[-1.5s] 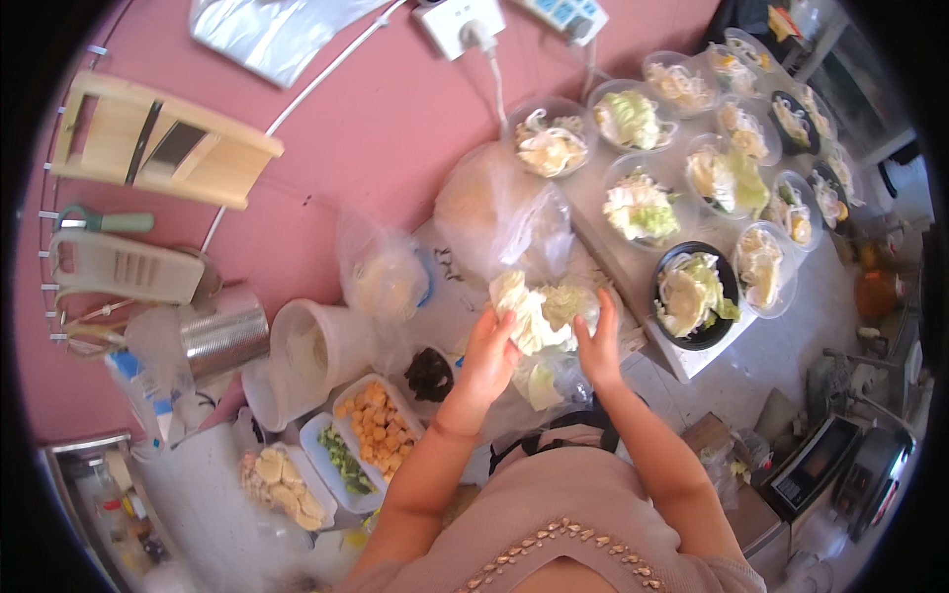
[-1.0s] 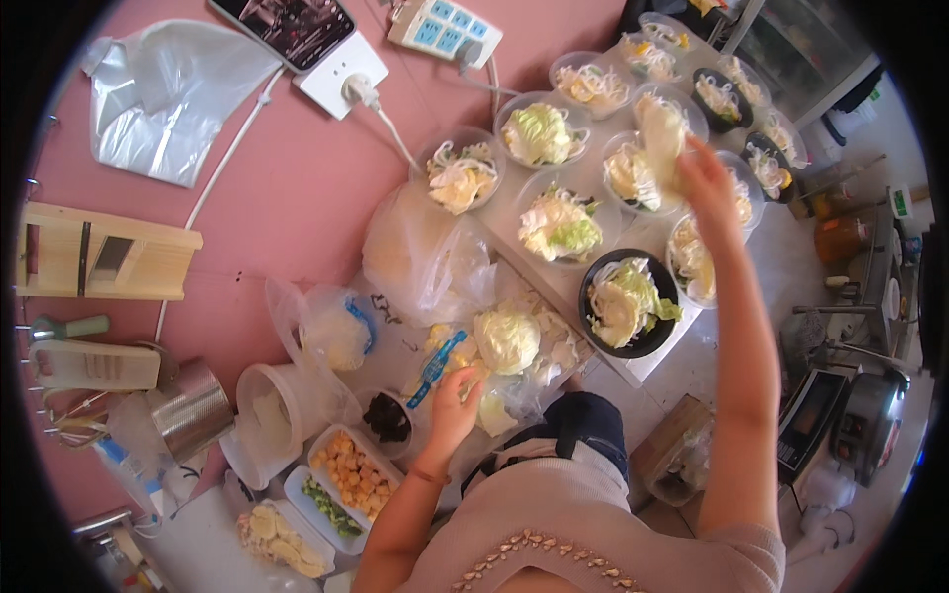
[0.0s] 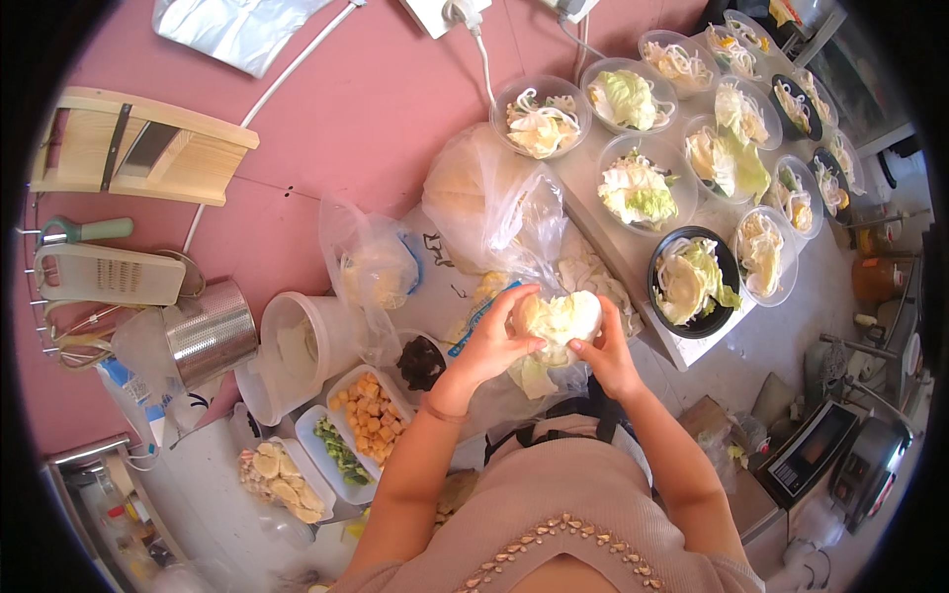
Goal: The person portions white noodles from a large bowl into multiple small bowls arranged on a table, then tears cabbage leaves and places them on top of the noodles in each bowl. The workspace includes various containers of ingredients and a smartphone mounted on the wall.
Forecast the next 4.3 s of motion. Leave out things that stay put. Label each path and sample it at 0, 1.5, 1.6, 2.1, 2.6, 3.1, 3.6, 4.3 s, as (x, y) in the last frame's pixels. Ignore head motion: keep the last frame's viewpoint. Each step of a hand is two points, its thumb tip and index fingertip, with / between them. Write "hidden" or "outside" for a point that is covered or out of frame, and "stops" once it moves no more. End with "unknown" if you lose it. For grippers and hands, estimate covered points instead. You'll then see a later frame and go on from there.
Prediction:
pale cabbage head: (558, 317) (537, 314) (545, 321) (555, 322) (562, 312) (576, 306) (581, 292) (690, 321)
left hand: (542, 343)/(536, 288) (531, 339)/(510, 297) (538, 346)/(521, 300) (535, 332)/(533, 313) (553, 333)/(552, 325) (557, 309)/(549, 304) (485, 280)/(485, 274) (692, 347)/(688, 318)
right hand: (570, 343)/(588, 297) (559, 338)/(571, 286) (551, 344)/(565, 287) (556, 339)/(580, 294) (561, 305)/(568, 287) (573, 303)/(589, 283) (620, 276)/(612, 264) (707, 346)/(730, 280)

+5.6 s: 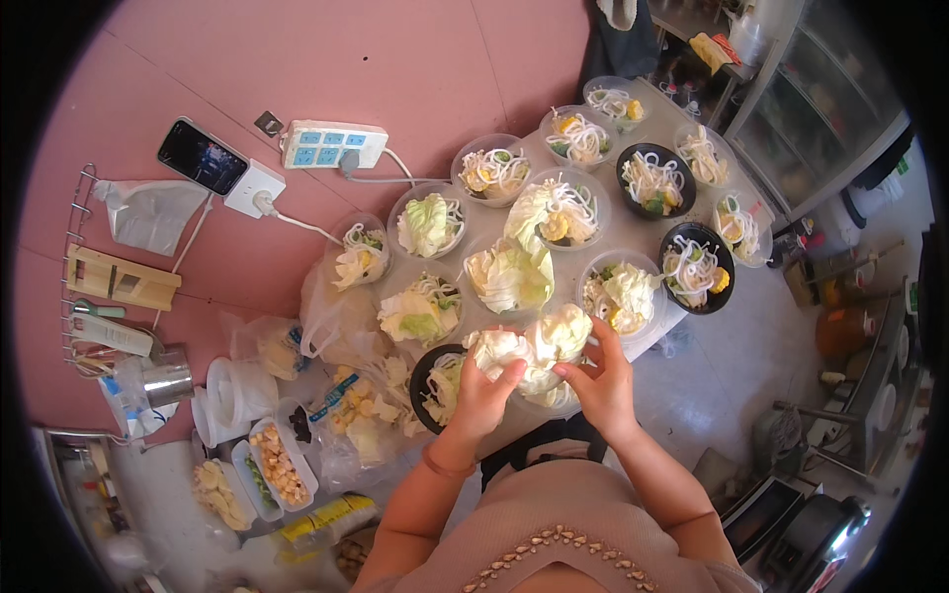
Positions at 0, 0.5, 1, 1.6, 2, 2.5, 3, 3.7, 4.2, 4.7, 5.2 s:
pale cabbage head: (531, 350) (518, 346) (515, 327) (508, 334) (500, 327) (462, 311) (498, 325) (499, 343) (543, 361) (579, 366) (654, 297)
torn cabbage leaf: hidden hidden (579, 335) (583, 331) (575, 315) (639, 371) (691, 265) stops
left hand: (520, 361)/(511, 333) (509, 358)/(488, 325) (532, 355)/(504, 316) (546, 355)/(523, 313) (536, 329)/(510, 309) (462, 305)/(445, 295) (510, 323)/(485, 303) (516, 347)/(489, 323) (518, 333)/(540, 324) (574, 398)/(563, 371) (578, 401)/(582, 414)
right hand: (553, 370)/(582, 321) (544, 353)/(578, 314) (562, 355)/(600, 323) (555, 353)/(595, 318) (554, 336)/(584, 304) (620, 371)/(648, 339) (580, 322)/(591, 263) (548, 337)/(550, 314) (677, 488)/(681, 462) (612, 378)/(632, 353) (687, 315)/(667, 289)

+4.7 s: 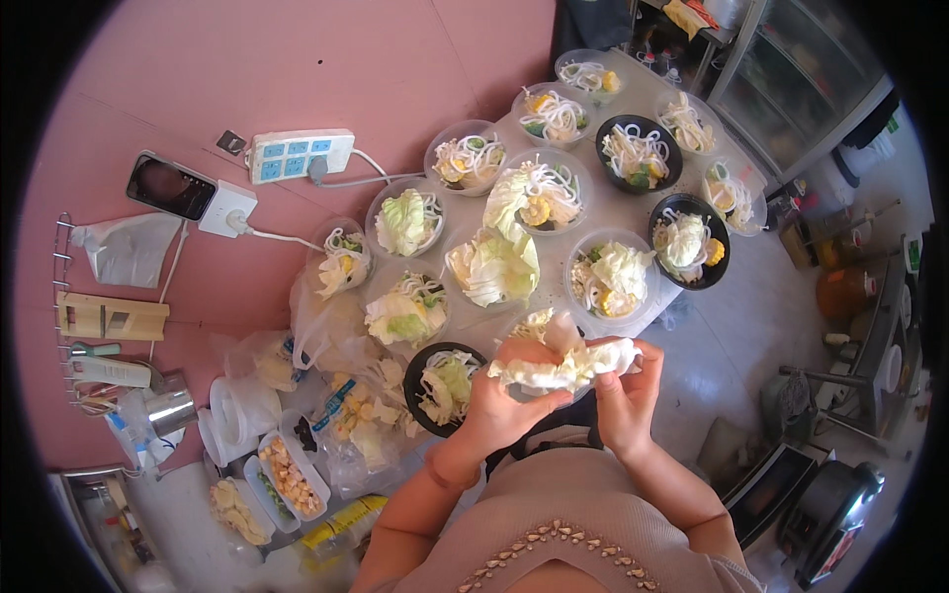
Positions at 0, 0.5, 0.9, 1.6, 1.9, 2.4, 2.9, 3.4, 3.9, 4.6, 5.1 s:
pale cabbage head: (568, 360) (643, 280) (694, 295) (636, 282) (620, 271) (579, 296) (638, 376) (630, 364) (615, 376) (608, 380) (609, 368)
torn cabbage leaf: hidden (584, 386) (529, 263) (464, 163) stops
left hand: (566, 394)/(551, 367) (570, 397)/(574, 411) (533, 273)/(520, 244) (520, 204)/(484, 173) (621, 312)/(600, 248) (578, 282)/(565, 260) (643, 407)/(653, 328) (619, 408)/(627, 375) (615, 413)/(605, 359) (567, 357)/(597, 352) (596, 379)/(604, 337)
right hand: (604, 370)/(624, 341) (680, 296)/(657, 270) (717, 302)/(707, 281) (664, 290)/(676, 271) (624, 291)/(642, 279) (591, 381)/(611, 378) (703, 372)/(642, 349) (665, 359)/(634, 321) (646, 351)/(622, 349) (626, 374)/(640, 352) (597, 389)/(650, 335)

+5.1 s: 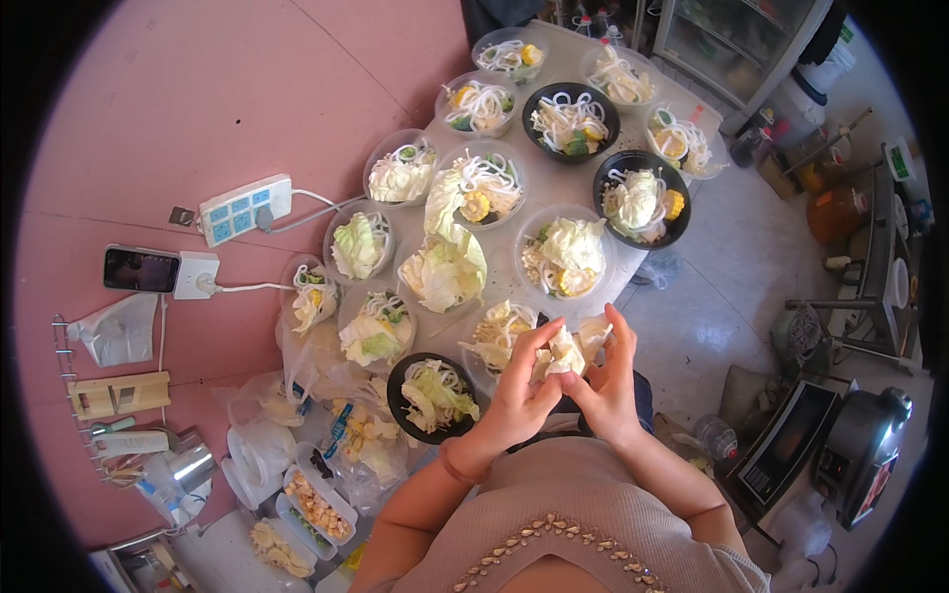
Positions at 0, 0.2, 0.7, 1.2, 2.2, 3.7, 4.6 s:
pale cabbage head: (568, 351) (566, 354) (597, 354) (662, 372) (712, 554) outside outside
left hand: (556, 366)/(555, 321) (545, 371)/(546, 331) (533, 392)/(542, 328) (554, 349)/(559, 309) (719, 546)/(739, 545) (733, 592)/(736, 590) outside/(745, 581)
right hand: (560, 375)/(608, 309) (550, 391)/(613, 330) (659, 351)/(601, 305) (707, 371)/(678, 325) (716, 547)/(718, 520) outside/(726, 592) outside

